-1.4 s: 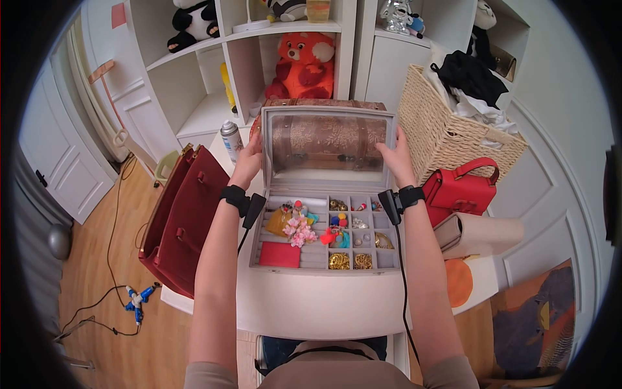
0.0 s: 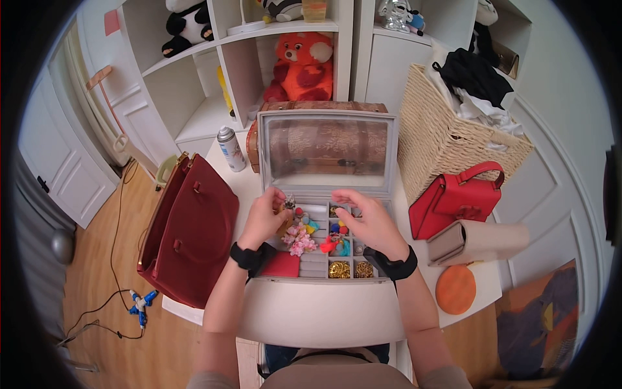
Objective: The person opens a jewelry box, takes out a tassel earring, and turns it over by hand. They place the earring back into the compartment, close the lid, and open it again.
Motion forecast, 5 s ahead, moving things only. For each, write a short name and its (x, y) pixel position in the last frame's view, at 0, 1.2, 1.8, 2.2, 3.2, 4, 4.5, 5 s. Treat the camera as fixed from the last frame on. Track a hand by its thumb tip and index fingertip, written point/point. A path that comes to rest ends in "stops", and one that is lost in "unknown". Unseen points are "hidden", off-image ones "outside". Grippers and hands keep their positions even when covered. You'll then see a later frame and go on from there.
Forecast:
yellow tassel earring: (286, 214) (342, 221) (350, 204) (338, 221) (347, 214) (333, 220) stops
left hand: (290, 213)/(282, 200) (341, 226)/(348, 219) (332, 218)/(343, 219) (341, 225)/(340, 212) (307, 203)/(312, 192) (329, 216)/(328, 214) (333, 217)/(326, 202) (328, 210)/(324, 204)
right hand: (338, 210)/(338, 193) (346, 203)/(344, 199) (357, 188)/(357, 186) (339, 206)/(337, 204) (349, 202)/(351, 200) (343, 211)/(340, 195) (340, 208)/(339, 196) (342, 204)/(335, 192)

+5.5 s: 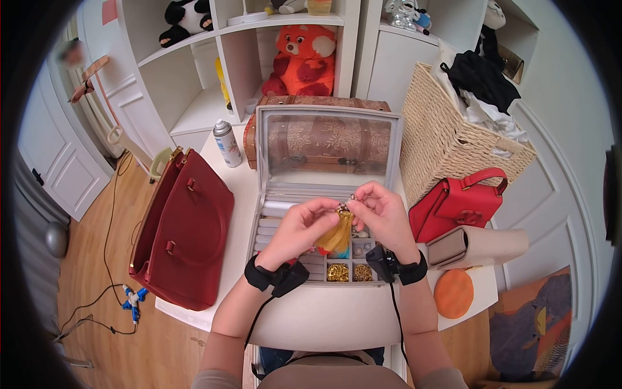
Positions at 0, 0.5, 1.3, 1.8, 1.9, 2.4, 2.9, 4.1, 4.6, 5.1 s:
left hand: (338, 218)/(341, 209) (337, 218)/(339, 211) (330, 215)/(320, 208) (325, 212)/(322, 204) (324, 210)/(323, 201) (328, 212)/(326, 211) (331, 218)/(331, 205) (339, 227)/(335, 208) (332, 214)/(335, 201) (333, 216)/(343, 209)
right hand: (349, 203)/(352, 202) (352, 204)/(349, 201) (344, 212)/(349, 208) (342, 214)/(347, 209) (343, 213)/(348, 209) (348, 210)/(348, 211) (342, 216)/(344, 214) (352, 205)/(351, 203) (358, 200)/(351, 195) (340, 222)/(343, 207)

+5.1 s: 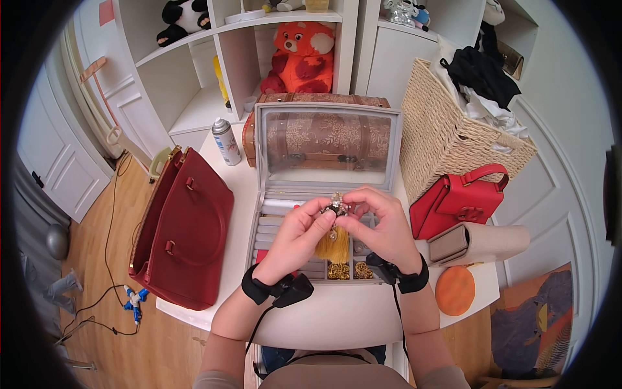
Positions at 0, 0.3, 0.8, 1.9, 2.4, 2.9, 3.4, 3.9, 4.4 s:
yellow tassel earring: (334, 231) (336, 231) (336, 227) (340, 229) (339, 226) (338, 228) (347, 226) (344, 220) (358, 221)
left hand: (333, 213)/(343, 206) (328, 211)/(332, 209) (331, 217)/(332, 212) (329, 215)/(336, 204) (330, 219)/(332, 206) (329, 219)/(333, 204) (343, 228)/(346, 218) (332, 218)/(339, 211) (335, 223)/(333, 219)

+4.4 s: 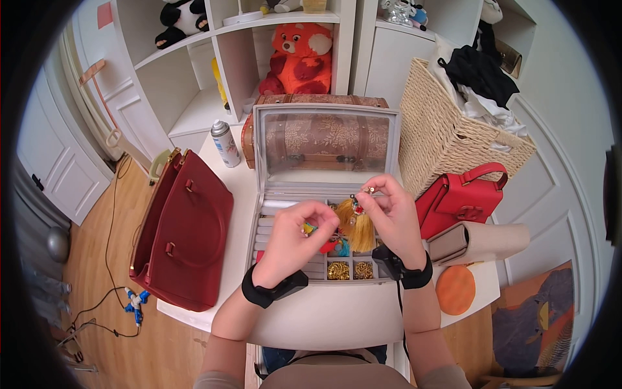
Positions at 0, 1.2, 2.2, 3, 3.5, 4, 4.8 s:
yellow tassel earring: (357, 222) (350, 231) (350, 223) (352, 214) stops
left hand: (334, 223)/(331, 220) (341, 231)/(340, 225) (321, 210)/(317, 207) (349, 232)/(351, 221) (344, 227)/(345, 215) (349, 230)/(349, 221) (353, 232)/(352, 216)
right hand: (360, 195)/(367, 192) (351, 205)/(356, 199) (354, 199)/(360, 194) (360, 193)/(368, 194) (360, 193)/(370, 196) (365, 190)/(375, 195) (367, 190)/(376, 194)

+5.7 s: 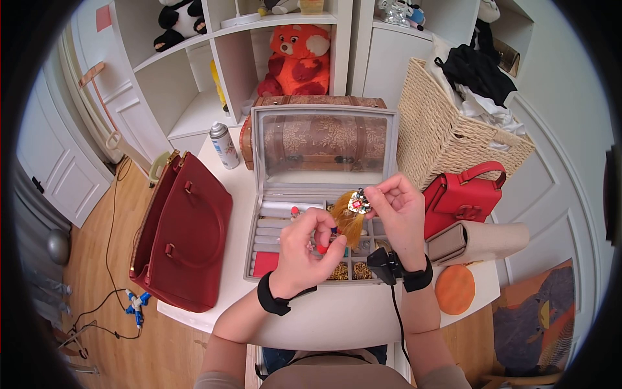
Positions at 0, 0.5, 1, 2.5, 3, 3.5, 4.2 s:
yellow tassel earring: (350, 214) (350, 210) (352, 213) (345, 222) (352, 232) (350, 232) (272, 199)
left hand: (339, 238)/(334, 223) (351, 245)/(353, 214) (346, 250)/(338, 247) (321, 221)/(328, 218) (334, 226)/(332, 197) (340, 228)/(341, 205) (265, 193)/(264, 192)
right hand: (367, 189)/(376, 192) (368, 188)/(376, 191) (366, 190)/(372, 190) (358, 204)/(360, 199) (353, 212)/(355, 208) (351, 218)/(352, 214) (349, 220)/(350, 206)

